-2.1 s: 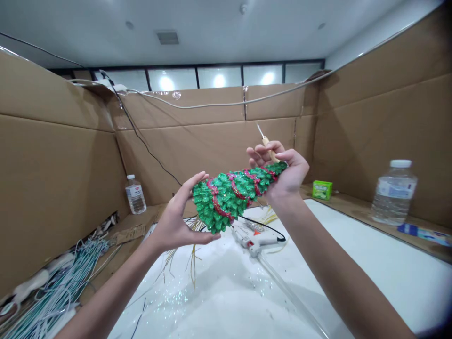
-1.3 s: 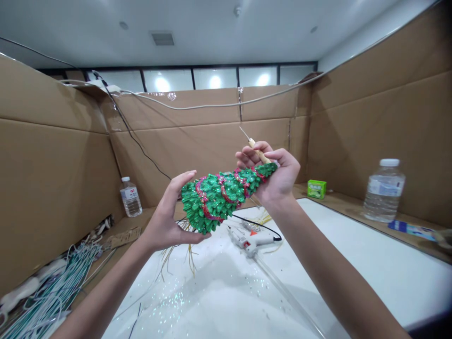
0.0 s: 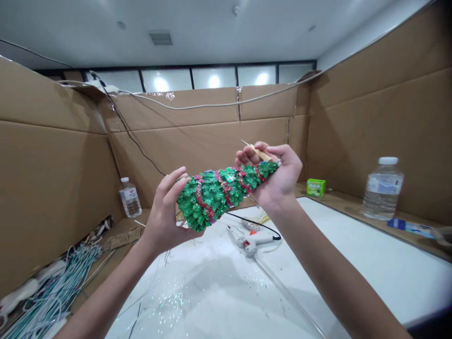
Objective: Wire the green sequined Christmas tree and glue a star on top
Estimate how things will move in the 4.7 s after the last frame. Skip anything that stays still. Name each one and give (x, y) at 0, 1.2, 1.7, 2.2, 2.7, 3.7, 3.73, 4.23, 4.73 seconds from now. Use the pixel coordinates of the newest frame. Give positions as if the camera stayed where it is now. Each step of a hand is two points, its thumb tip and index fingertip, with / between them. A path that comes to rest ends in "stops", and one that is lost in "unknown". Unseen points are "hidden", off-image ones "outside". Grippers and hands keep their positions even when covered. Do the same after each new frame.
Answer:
green sequined Christmas tree: (220, 192) (216, 197) (213, 200) (209, 204) (209, 202) (220, 201) (219, 201) (219, 200) (218, 204)
wooden-handled awl: (258, 153) (255, 146) (251, 143) (246, 144) (252, 144) (253, 148) (253, 148) (257, 153) (266, 141)
left hand: (207, 223)/(187, 180) (188, 210)/(188, 216) (188, 217)/(174, 218) (184, 212)/(164, 219) (178, 211)/(168, 228) (209, 248)/(214, 257) (210, 250)/(215, 258) (200, 211)/(173, 175) (209, 241)/(184, 183)
right hand: (268, 148)/(261, 147) (275, 152)/(259, 150) (270, 163)/(259, 156) (269, 196)/(258, 173) (278, 175)/(258, 160) (278, 154)/(262, 154) (277, 155)/(261, 154) (273, 158)/(262, 156) (285, 164)/(270, 158)

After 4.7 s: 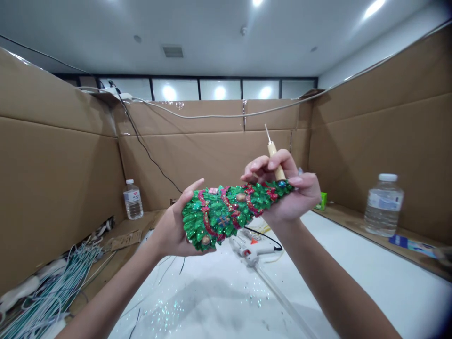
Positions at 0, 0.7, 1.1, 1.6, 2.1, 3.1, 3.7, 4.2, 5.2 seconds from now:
wooden-handled awl: (274, 155) (262, 161) (264, 161) (262, 172) (268, 156) (267, 161) (270, 162) (267, 158) (264, 161)
left hand: (215, 247)/(197, 189) (195, 228)/(191, 191) (203, 237)/(210, 239) (201, 228)/(205, 242) (202, 220)/(202, 219) (202, 222)/(206, 217) (205, 216)/(200, 205) (200, 216)/(204, 208) (197, 215)/(204, 221)
right hand: (291, 177)/(278, 171) (278, 163)/(266, 166) (281, 164)/(268, 167) (266, 165)/(267, 168) (275, 170)/(274, 169) (271, 160)/(273, 163) (279, 168)/(276, 169) (280, 170)/(277, 172) (274, 172)/(272, 172)

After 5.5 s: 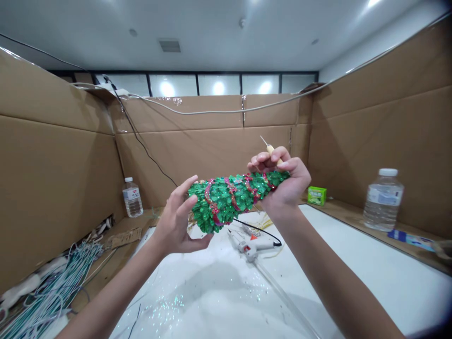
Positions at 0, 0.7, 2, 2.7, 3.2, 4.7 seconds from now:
green sequined Christmas tree: (232, 196) (231, 197) (228, 204) (224, 201) (222, 200) (229, 209)
wooden-handled awl: (272, 151) (266, 161) (269, 160) (270, 161) (268, 164) (267, 158)
left hand: (209, 229)/(199, 194) (216, 231)/(196, 183) (203, 220)/(213, 227) (198, 213)/(199, 207) (205, 219)/(194, 191) (194, 211)/(209, 213)
right hand: (279, 165)/(279, 164) (277, 159)/(270, 162) (279, 161)/(274, 162) (280, 160)/(274, 164) (268, 155)/(267, 159) (273, 160)/(271, 163)

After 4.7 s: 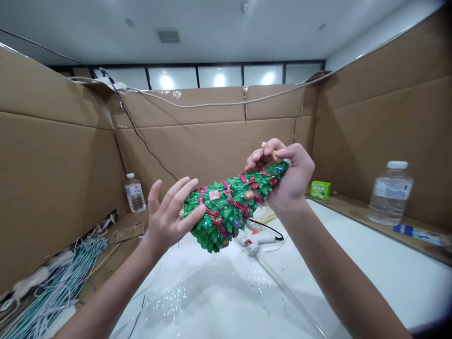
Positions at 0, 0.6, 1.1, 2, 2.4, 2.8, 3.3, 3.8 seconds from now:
green sequined Christmas tree: (230, 203) (231, 201) (234, 199) (229, 187) (223, 182) (226, 183) (227, 182) (220, 182)
wooden-handled awl: (269, 150) (273, 149) (272, 146) (270, 154) (266, 155) (266, 156) (265, 155) (262, 156)
left hand: (195, 206)/(209, 207) (205, 211)/(201, 175) (206, 220)/(220, 188) (214, 222)/(198, 168) (206, 208)/(189, 165) (205, 206)/(191, 169) (198, 202)/(190, 183) (192, 199)/(183, 188)
right hand: (276, 152)/(273, 155) (268, 157)/(276, 157) (272, 158)/(277, 157) (276, 144)/(272, 153) (271, 147)/(268, 152) (276, 146)/(267, 152) (276, 146)/(266, 151) (279, 148)/(265, 153)

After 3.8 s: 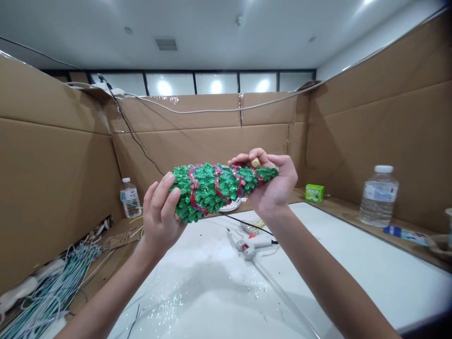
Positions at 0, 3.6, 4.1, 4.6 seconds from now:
green sequined Christmas tree: (216, 187) (210, 198) (215, 199) (226, 196)
right hand: (271, 155)/(258, 159) (270, 161)/(256, 161) (268, 158)/(255, 161) (253, 159)/(248, 165)

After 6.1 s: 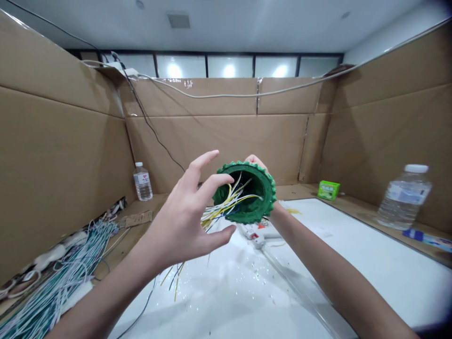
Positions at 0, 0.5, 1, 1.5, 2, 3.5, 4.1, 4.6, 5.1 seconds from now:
green sequined Christmas tree: (244, 193) (252, 196) (252, 198) (251, 201) (253, 201) (244, 197) stops
wooden-handled awl: (257, 163) (261, 161) (265, 159) (265, 157) hidden (269, 160) stops
left hand: (228, 222)/(235, 185) (231, 225)/(247, 191) (226, 222)/(243, 197) (224, 225)/(248, 206) (226, 225)/(244, 203) (236, 205)/(239, 208) (234, 211)/(235, 215) (226, 203)/(225, 211) (210, 209)/(218, 194)
right hand: (246, 165)/(252, 171) (247, 163)/(253, 168) (254, 161)/(260, 161) (252, 160)/(260, 163) (247, 162)/(253, 167) (253, 163)/(265, 166) stops

